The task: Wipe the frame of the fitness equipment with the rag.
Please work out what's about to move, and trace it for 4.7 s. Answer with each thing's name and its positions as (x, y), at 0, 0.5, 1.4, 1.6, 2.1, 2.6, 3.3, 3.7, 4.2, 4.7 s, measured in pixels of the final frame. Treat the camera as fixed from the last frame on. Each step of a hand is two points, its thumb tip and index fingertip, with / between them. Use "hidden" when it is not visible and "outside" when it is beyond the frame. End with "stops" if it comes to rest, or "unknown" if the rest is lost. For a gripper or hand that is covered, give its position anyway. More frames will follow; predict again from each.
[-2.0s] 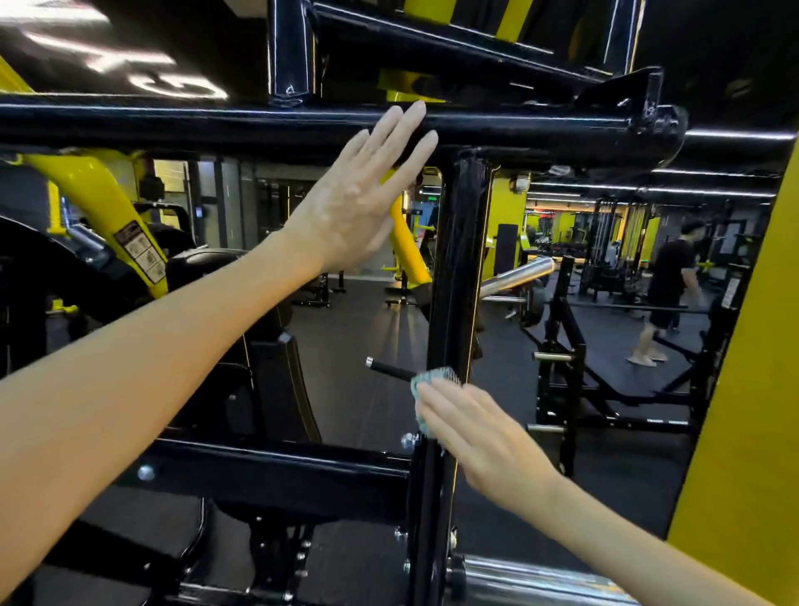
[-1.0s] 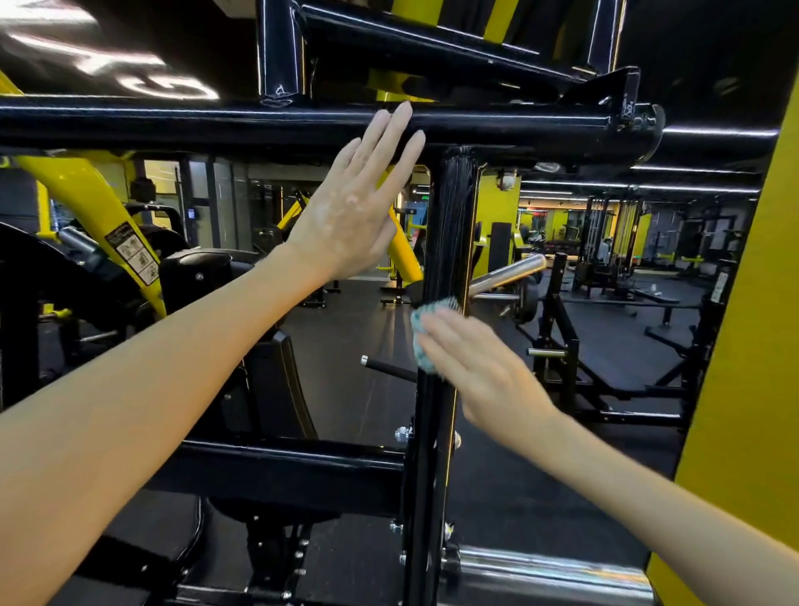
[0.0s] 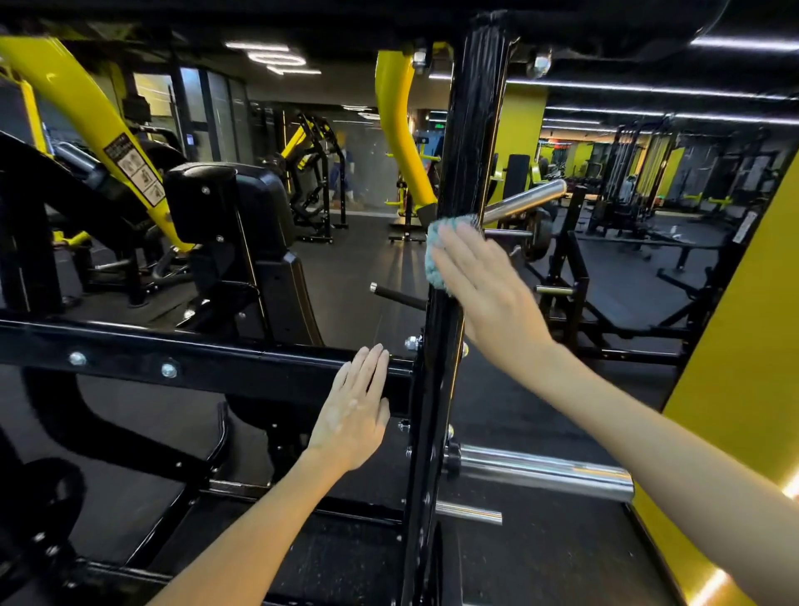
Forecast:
teal cleaning rag: (448, 250) (433, 385) (424, 412) (435, 339) (425, 399) (437, 319) (422, 461) (431, 393) (415, 524) (427, 449)
left hand: (383, 396)/(377, 356) (382, 406)/(377, 354) (377, 412)/(376, 354) (381, 414)/(377, 353) (382, 415)/(378, 354) (385, 425)/(384, 366) (391, 408)/(390, 365) (402, 418)/(397, 382) (406, 445)/(423, 417) (401, 452)/(421, 416)
right hand: (475, 276)/(448, 240) (472, 407)/(427, 380) (454, 428)/(423, 415) (473, 360)/(433, 331) (449, 419)/(423, 402) (467, 342)/(436, 310) (456, 471)/(420, 447) (449, 413)/(428, 386) (437, 541)/(409, 516) (443, 461)/(421, 444)

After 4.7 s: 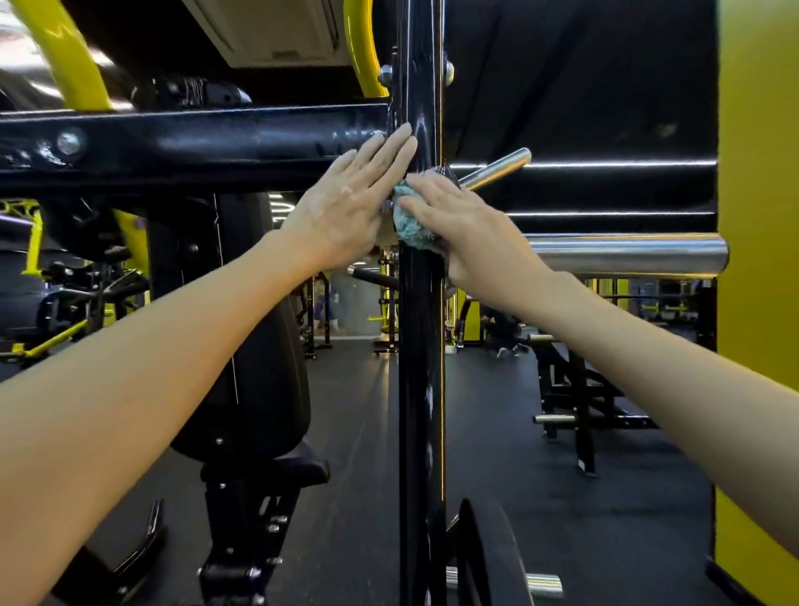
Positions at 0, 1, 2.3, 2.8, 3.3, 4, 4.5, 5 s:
teal cleaning rag: (418, 214) (420, 237) (421, 483) (419, 504) (433, 522) (438, 566) outside outside
left hand: (382, 204)/(404, 141) (381, 208)/(405, 138) (422, 330)/(422, 265) (423, 424)/(443, 368) (411, 554)/(428, 490) (434, 576)/(441, 520) outside/(435, 595) (423, 605)/(439, 560)
right hand: (444, 246)/(409, 197) (446, 275)/(414, 221) (460, 552)/(412, 477) (463, 567)/(406, 483) (423, 577)/(448, 468) (566, 592)/(563, 540) outside outside

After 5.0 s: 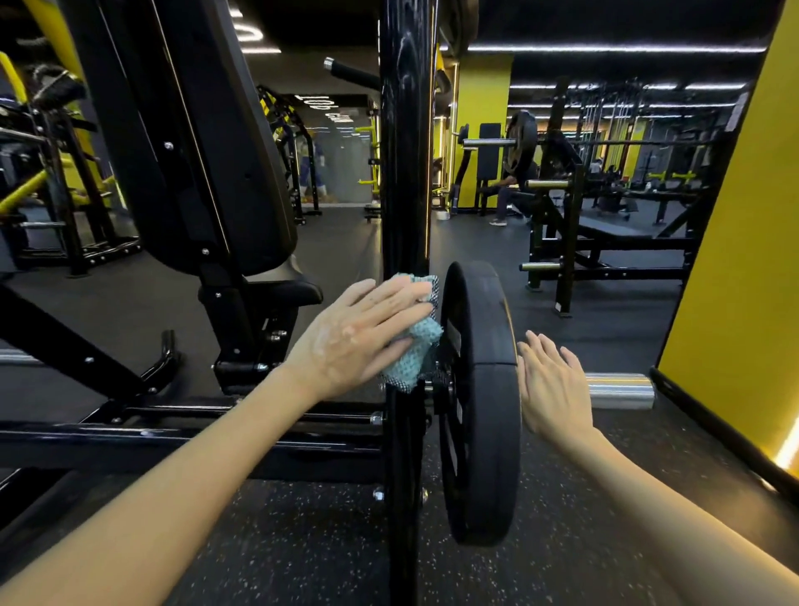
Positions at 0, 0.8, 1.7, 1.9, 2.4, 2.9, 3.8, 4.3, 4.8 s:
teal cleaning rag: (413, 335) (417, 333) (414, 347) (414, 406) (405, 481) (417, 485) (414, 524) (414, 547) (414, 567)
left hand: (406, 329)/(422, 295) (419, 313)/(434, 288) (405, 329)/(422, 298) (397, 390)/(424, 368) (376, 451)/(419, 442) (394, 466)/(425, 446) (401, 504)/(427, 490) unknown
right hand: (521, 357)/(525, 360) (521, 361)/(524, 351) (520, 365)/(524, 350) (520, 365)/(524, 352) (523, 362)/(526, 354) (514, 367)/(524, 341) (448, 413)/(458, 352) unknown

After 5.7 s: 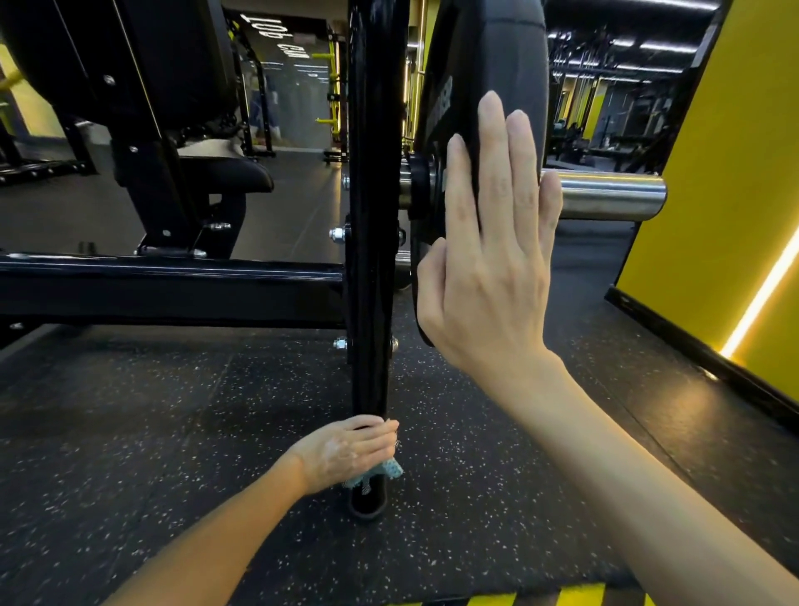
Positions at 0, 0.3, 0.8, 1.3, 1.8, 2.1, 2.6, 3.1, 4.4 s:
teal cleaning rag: (376, 466) (374, 401) (378, 214) outside hidden hidden hidden hidden (9, 34)
left hand: (339, 450)/(387, 438) (340, 385)/(388, 371) (359, 190)/(389, 163) outside unknown
right hand: (462, 228)/(478, 130) (459, 232)/(477, 130) (458, 237)/(462, 135) outside unknown

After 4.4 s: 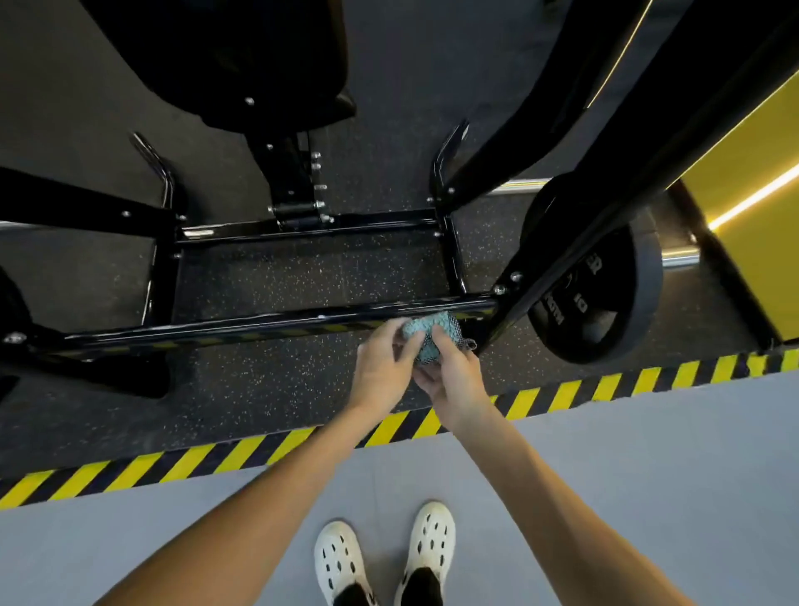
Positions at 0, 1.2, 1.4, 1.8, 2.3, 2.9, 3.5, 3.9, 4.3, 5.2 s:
teal cleaning rag: (433, 336) (446, 290) (386, 302) (457, 297) (376, 302) (383, 303) (401, 299) (327, 308) (366, 300) (330, 302)
left hand: (418, 331)/(411, 320) (357, 343)/(342, 304) (358, 346)/(342, 304) (356, 346)/(343, 303) (358, 348)/(344, 305) (355, 348)/(340, 303) (315, 355)/(299, 313) (315, 357)/(299, 313) (315, 360)/(299, 314) (310, 362)/(302, 317)
right hand: (429, 331)/(428, 335) (454, 305)/(451, 288) (392, 330)/(391, 309) (469, 311)/(466, 292) (395, 316)/(384, 293) (389, 313)/(389, 303) (405, 311)/(409, 304) (338, 316)/(332, 305) (368, 314)/(363, 306) (329, 324)/(338, 293)

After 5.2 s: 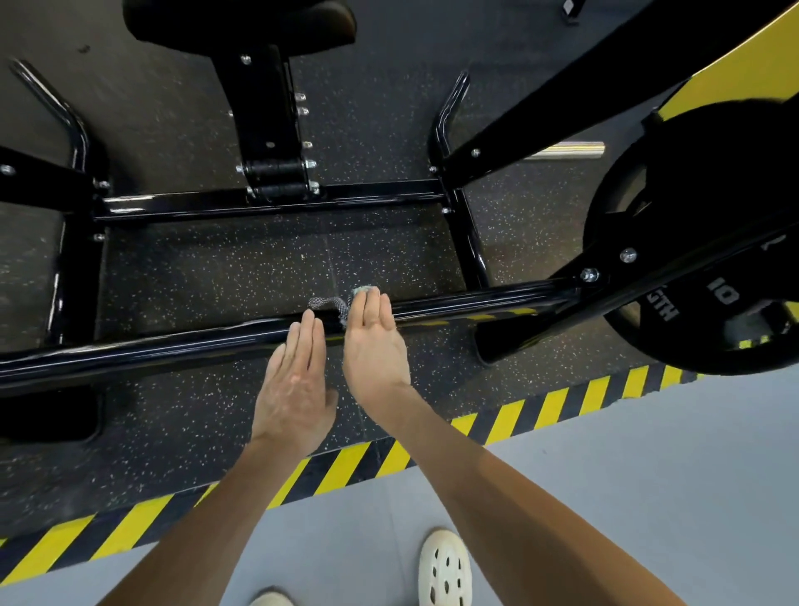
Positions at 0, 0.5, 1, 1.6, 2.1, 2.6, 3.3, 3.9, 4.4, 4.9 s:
teal cleaning rag: (356, 297) (380, 297) (255, 312) (253, 310) (331, 303) (196, 320) (249, 311) (294, 307) (93, 333) (179, 321)
left hand: (325, 388)/(311, 320) (236, 392)/(225, 328) (243, 389)/(219, 322) (207, 394)/(171, 325) (200, 393)/(168, 326) (206, 389)/(169, 325) (209, 404)/(174, 330) (146, 406)/(110, 337) (42, 424)/outside (43, 417)/outside
right hand: (355, 330)/(369, 283) (397, 345)/(390, 291) (266, 350)/(258, 285) (262, 346)/(257, 288) (354, 358)/(343, 309) (219, 351)/(200, 292) (255, 355)/(261, 293) (307, 351)/(311, 311) (115, 375)/(104, 309) (195, 358)/(199, 317)

